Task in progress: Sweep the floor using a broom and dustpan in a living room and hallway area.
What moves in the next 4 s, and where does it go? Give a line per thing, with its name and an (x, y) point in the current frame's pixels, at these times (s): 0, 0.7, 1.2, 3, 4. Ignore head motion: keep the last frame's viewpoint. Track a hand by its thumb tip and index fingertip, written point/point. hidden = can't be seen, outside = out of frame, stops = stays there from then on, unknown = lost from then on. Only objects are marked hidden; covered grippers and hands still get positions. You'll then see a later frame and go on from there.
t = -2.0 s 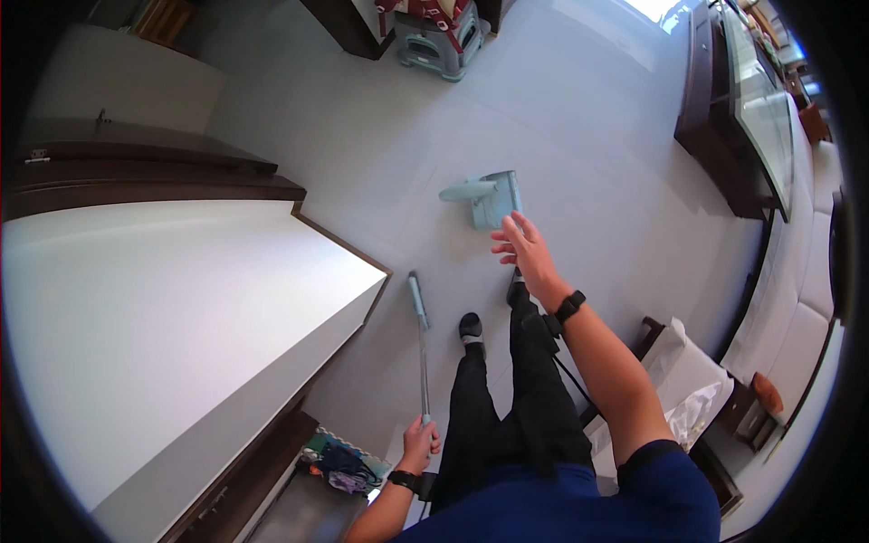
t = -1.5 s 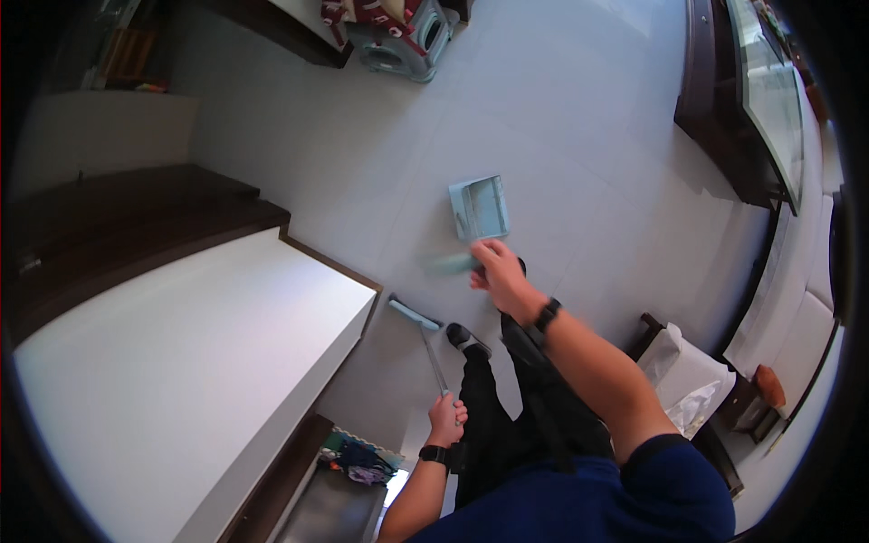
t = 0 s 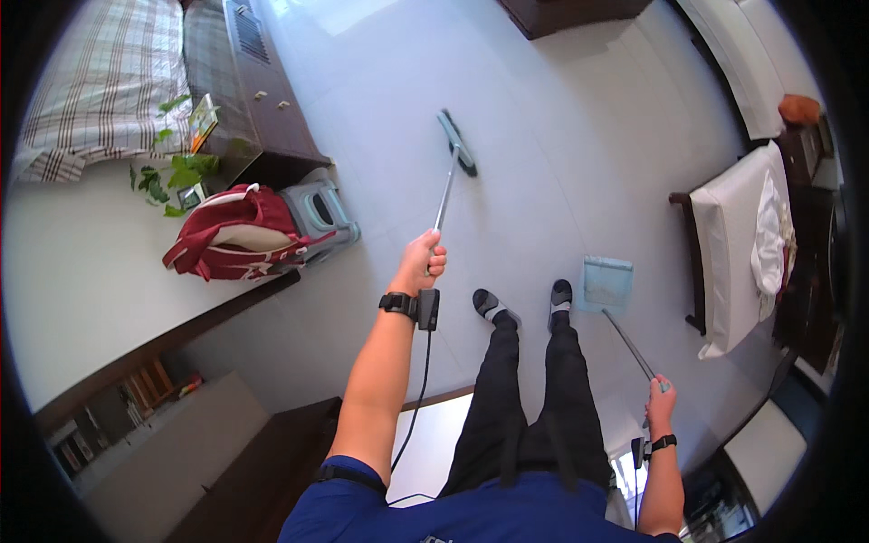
light blue broom with metal handle: (448, 187) (569, 317) (503, 159) (669, 156) (675, 130)
light blue long-handled dustpan: (606, 292) (620, 336) (613, 320) (603, 297) (636, 240)
left hand: (438, 235)/(436, 237) (550, 338)/(546, 341) (477, 188)/(473, 185) (649, 165)/(649, 168) (661, 138)/(659, 140)
right hand: (655, 380)/(657, 377) (651, 420)/(652, 419) (655, 401)/(653, 401) (658, 381)/(654, 382) (703, 314)/(702, 312)

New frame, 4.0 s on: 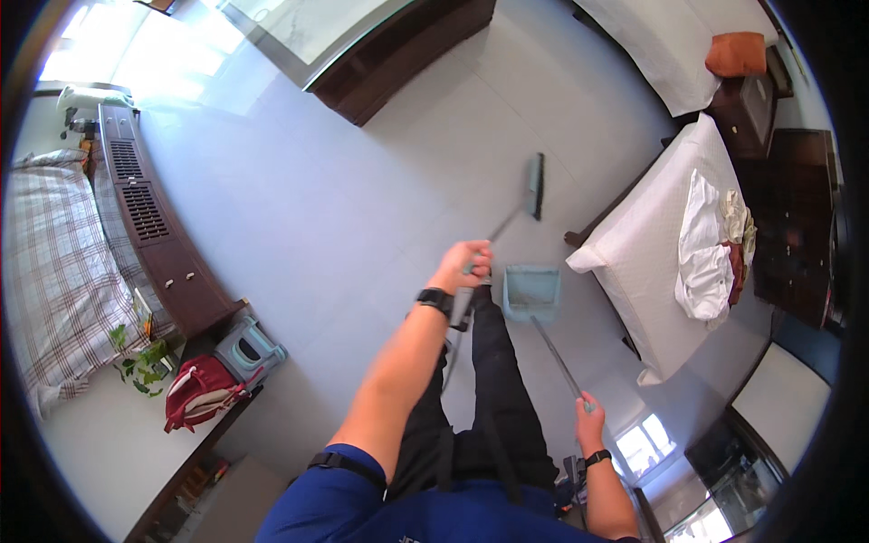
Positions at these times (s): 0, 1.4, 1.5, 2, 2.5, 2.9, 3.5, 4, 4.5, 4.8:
light blue broom with metal handle: (508, 221) (309, 225) (290, 238) (346, 346) (280, 299) (282, 343) (265, 315) (259, 345) (303, 441) (326, 468)
light blue long-handled dustpan: (532, 299) (509, 236) (502, 232) (482, 225) (446, 219) (427, 221) (427, 220) (403, 232) stops
left hand: (487, 242)/(480, 251) (314, 262)/(316, 270) (304, 273)/(306, 277) (342, 387)/(346, 377) (299, 341)/(298, 330) (314, 394)/(315, 390) (294, 355)/(300, 350) (285, 374)/(290, 366) (337, 480)/(341, 472) (351, 489)/(352, 490)
right hand: (581, 401)/(587, 394) (592, 317)/(594, 308) (589, 315)/(591, 307) (550, 297)/(555, 288) (508, 277)/(516, 265) (466, 256)/(475, 242) (466, 262)/(475, 229) (277, 313)/(266, 291) (185, 426)/(173, 416) (183, 423)/(170, 412)

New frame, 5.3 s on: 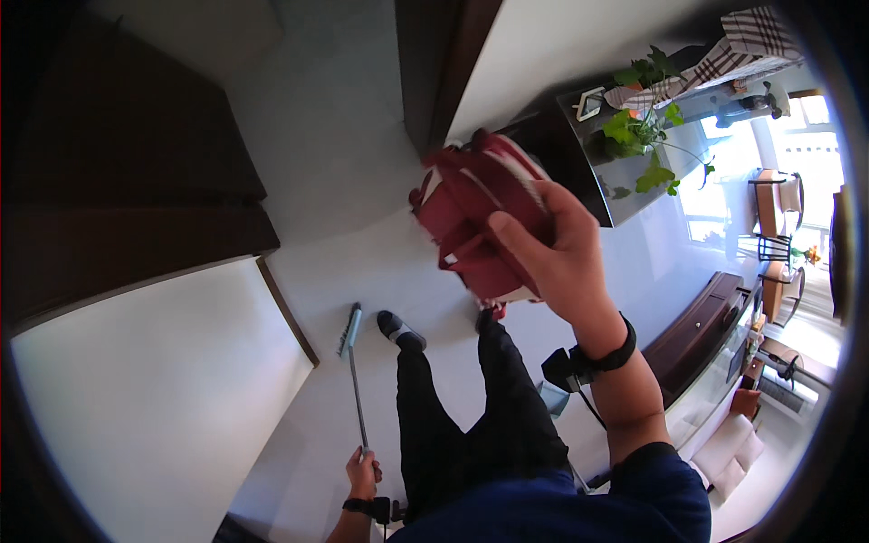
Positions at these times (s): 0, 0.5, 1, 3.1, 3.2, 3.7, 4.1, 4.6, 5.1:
light blue broom with metal handle: (356, 383) (341, 409) (369, 366) (539, 277) (557, 294) (482, 248) (519, 294) (380, 231) (360, 226)
red and white backpack: (486, 221) (347, 263) (350, 277) stops
gray-blue plastic stool: (531, 235) (531, 235) (531, 235) (551, 397) (548, 401) (557, 388) (556, 366) (514, 233) (504, 187)
left hand: (372, 455)/(367, 448) (346, 497)/(335, 486) (333, 469)/(332, 458) (507, 314)/(501, 300) (514, 319)/(509, 311) (463, 307)/(455, 292) (461, 352)/(457, 338) (334, 321)/(325, 307) (328, 310)/(322, 304)
right hand: (501, 220)/(512, 191) (352, 293)/(353, 274) (428, 269)/(430, 272) (565, 419)/(542, 421) (561, 422)/(537, 425) (576, 414)/(553, 414) (585, 388)/(563, 391) (553, 271)/(533, 268) (541, 222)/(520, 212)

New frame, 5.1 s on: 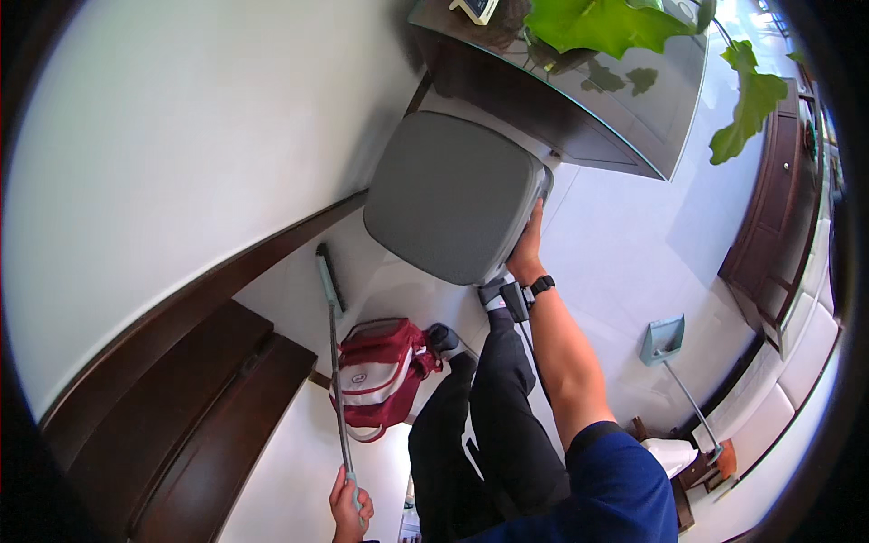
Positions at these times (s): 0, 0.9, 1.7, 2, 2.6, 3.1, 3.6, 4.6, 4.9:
light blue broom with metal handle: (335, 367) (347, 375) (310, 427) (300, 428) (345, 375) (345, 370) (330, 381) (659, 361) (710, 301)
red and white backpack: (380, 376) (380, 376) (382, 377) (380, 413) (479, 371) (483, 220) (497, 190) stops
gray-blue plastic stool: (458, 198) (487, 200) (460, 205) stops
left hand: (351, 484)/(349, 469) (361, 496)/(358, 478) (359, 520)/(350, 506) (342, 495)/(334, 482) (389, 446)/(378, 430) (386, 456)/(375, 440) (354, 444)/(346, 430) (629, 418)/(621, 407) (675, 385)/(660, 360)
right hand: (542, 204)/(508, 196) (560, 226)/(540, 222) (384, 432)/(376, 412) (381, 468)/(386, 451) outside/(496, 525) (601, 465)/(633, 377) (635, 434)/(664, 400) (665, 469)/(667, 465) (622, 479)/(619, 479)

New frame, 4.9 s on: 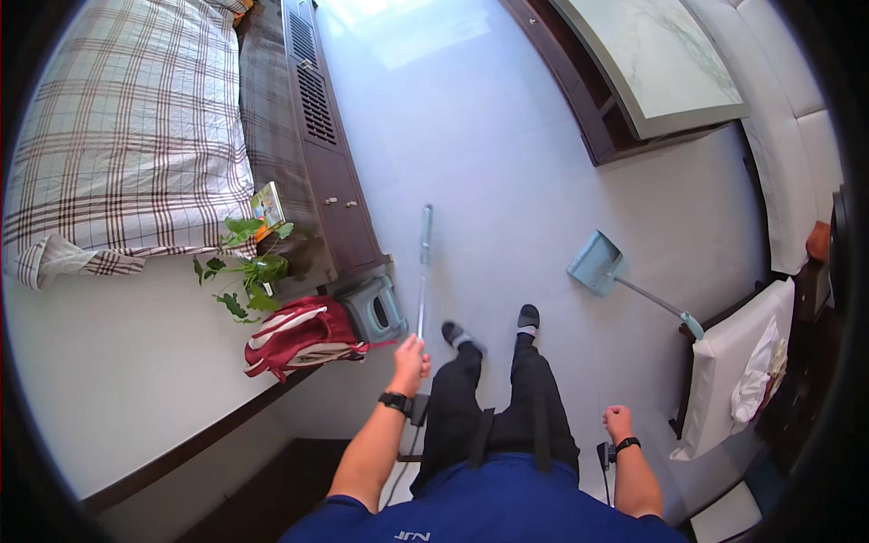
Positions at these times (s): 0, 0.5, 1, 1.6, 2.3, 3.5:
light blue broom with metal handle: (424, 278) (393, 216) (340, 148) (300, 55) outside outside
left hand: (422, 343)/(415, 335) (385, 259)/(388, 259) (320, 199)/(323, 196) (278, 91)/(278, 94) outside outside
right hand: (606, 412)/(606, 413) (583, 386)/(580, 390) (521, 317)/(515, 322) (471, 34)/(472, 41) (416, 14)/(413, 16) outside

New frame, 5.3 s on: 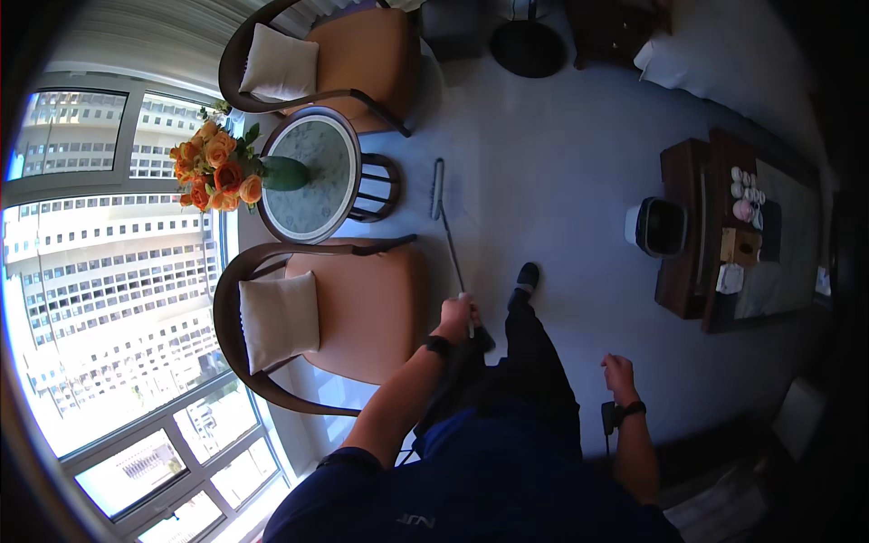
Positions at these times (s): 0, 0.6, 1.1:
light blue broom with metal handle: (449, 238) (472, 152) (441, 151)
left hand: (475, 300)/(477, 306) (503, 215)/(501, 229) (476, 175)/(479, 186)
right hand: (609, 358)/(606, 370) (579, 275)/(601, 271) (590, 217)/(602, 189)

